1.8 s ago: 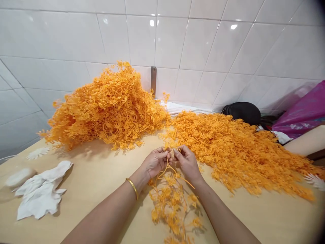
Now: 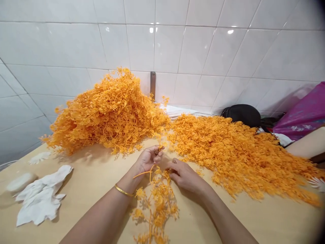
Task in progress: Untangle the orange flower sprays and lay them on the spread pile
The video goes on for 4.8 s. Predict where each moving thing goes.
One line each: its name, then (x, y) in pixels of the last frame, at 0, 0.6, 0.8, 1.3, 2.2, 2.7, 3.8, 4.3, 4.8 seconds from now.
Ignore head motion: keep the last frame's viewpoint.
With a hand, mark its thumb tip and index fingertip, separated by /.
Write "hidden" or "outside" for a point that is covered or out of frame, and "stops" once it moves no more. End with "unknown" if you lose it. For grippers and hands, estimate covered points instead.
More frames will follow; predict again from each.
orange flower spray: (156, 202) (175, 191) (175, 194) (178, 197) (184, 196) (186, 197) (178, 196) (174, 177) (177, 188)
left hand: (160, 148)/(163, 148) (178, 149)/(174, 150) (180, 154)/(175, 153) (181, 155)/(178, 153) (182, 152)/(180, 157) (183, 153)/(180, 157) (168, 142)/(170, 143) (167, 147)/(166, 150) (169, 152)/(164, 155)
right hand: (174, 174)/(168, 174) (209, 144)/(208, 136) (198, 145)/(193, 143) (177, 152)/(182, 159) (201, 142)/(202, 143) (183, 151)/(184, 153) (194, 148)/(191, 143) (182, 144)/(181, 138) (187, 143)/(186, 139)

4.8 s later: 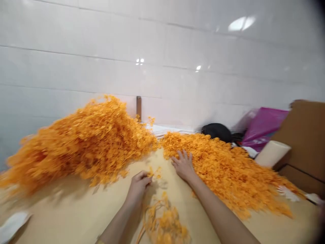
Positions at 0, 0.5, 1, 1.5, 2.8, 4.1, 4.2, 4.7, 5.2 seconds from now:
orange flower spray: (165, 220) (162, 229) (162, 233) (161, 234) (160, 240) outside outside outside (163, 219)
left hand: (155, 176)/(150, 180) (157, 181)/(155, 184) (160, 185)/(156, 189) (159, 187)/(153, 190) (159, 177)/(155, 185) (151, 172)/(150, 180) (147, 170)/(148, 178) (137, 166)/(140, 169) (159, 179)/(159, 182)
right hand: (173, 163)/(172, 159) (164, 167)/(160, 163) (159, 176)/(164, 179) (177, 160)/(181, 162) (160, 175)/(166, 184) (180, 160)/(183, 164) (178, 164)/(181, 164) (152, 203)/(152, 201) (160, 178)/(161, 180)

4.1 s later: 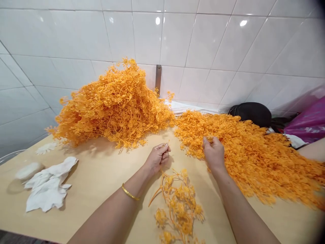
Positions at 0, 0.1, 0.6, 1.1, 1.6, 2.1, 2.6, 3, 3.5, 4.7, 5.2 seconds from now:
orange flower spray: (179, 205) (179, 204) (175, 200) (180, 183) (178, 178) (179, 177) (175, 184) (175, 185) (171, 191) (178, 185) (182, 183)
left hand: (170, 144)/(168, 151) (166, 142)/(166, 148) (155, 136)/(159, 140) (178, 150)/(177, 153) (172, 147)/(169, 148) (172, 148)/(170, 150) (179, 153)/(178, 154) (179, 151)/(174, 154) (176, 153)/(172, 155) (177, 159)/(175, 161) (180, 154)/(177, 158)
right hand: (202, 136)/(204, 140) (199, 140)/(201, 140) (171, 169)/(170, 167) (179, 149)/(180, 152) (179, 148)/(177, 151) (180, 146)/(179, 153) (175, 148)/(176, 159) (183, 141)/(184, 152) (205, 133)/(201, 146) (174, 150)/(178, 153) (176, 147)/(177, 152)

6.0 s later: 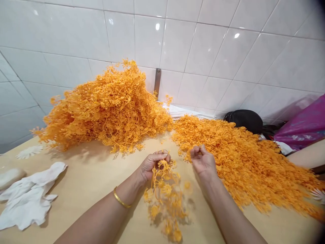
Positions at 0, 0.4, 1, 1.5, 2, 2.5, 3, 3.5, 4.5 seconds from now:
orange flower spray: (168, 195) (175, 190) (181, 196) (177, 184) (182, 195) (178, 187) (181, 196) (178, 192) (175, 191)
left hand: (170, 156)/(168, 159) (169, 152)/(167, 156) (178, 159)/(172, 162) (167, 150)/(166, 154) (175, 157)/(170, 163) (166, 149)/(166, 154) (178, 161)/(175, 159) (171, 154)/(167, 155) (166, 149)/(165, 153)
right hand: (195, 143)/(198, 150) (180, 152)/(178, 147) (176, 152)/(177, 159) (191, 145)/(190, 143) (189, 145)/(190, 153) (179, 152)/(175, 153) (176, 152)/(178, 160) (191, 145)/(190, 144) (196, 148)/(195, 145)

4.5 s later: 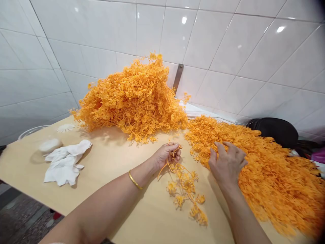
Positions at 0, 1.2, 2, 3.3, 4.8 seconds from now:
orange flower spray: (185, 186) (176, 187) (190, 173) (185, 172) (190, 174)
left hand: (180, 145)/(179, 149) (176, 139)/(179, 148) (183, 145)/(184, 160) (186, 154)/(183, 154) (186, 157)/(183, 157)
right hand: (212, 150)/(211, 147) (180, 165)/(177, 161) (196, 151)/(194, 155) (191, 155)/(192, 155) (190, 155)/(188, 158)

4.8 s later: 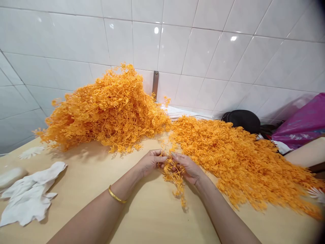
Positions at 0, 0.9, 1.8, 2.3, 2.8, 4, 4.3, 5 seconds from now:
orange flower spray: (175, 175) (169, 177) (175, 168) (171, 173) (171, 176) (170, 180) stops
left hand: (169, 159)/(166, 160) (172, 164)/(172, 163) (163, 153)/(162, 153) (163, 152)/(163, 153) (163, 153)/(162, 155) (164, 156)/(162, 158) (163, 153)/(162, 155) (168, 159)/(165, 160)
right hand: (172, 156)/(171, 159) (172, 155)/(172, 161) (187, 149)/(186, 144) (179, 151)/(180, 150) (179, 152)/(182, 157) (201, 141)/(201, 143) (178, 153)/(179, 152) (183, 149)/(182, 155)

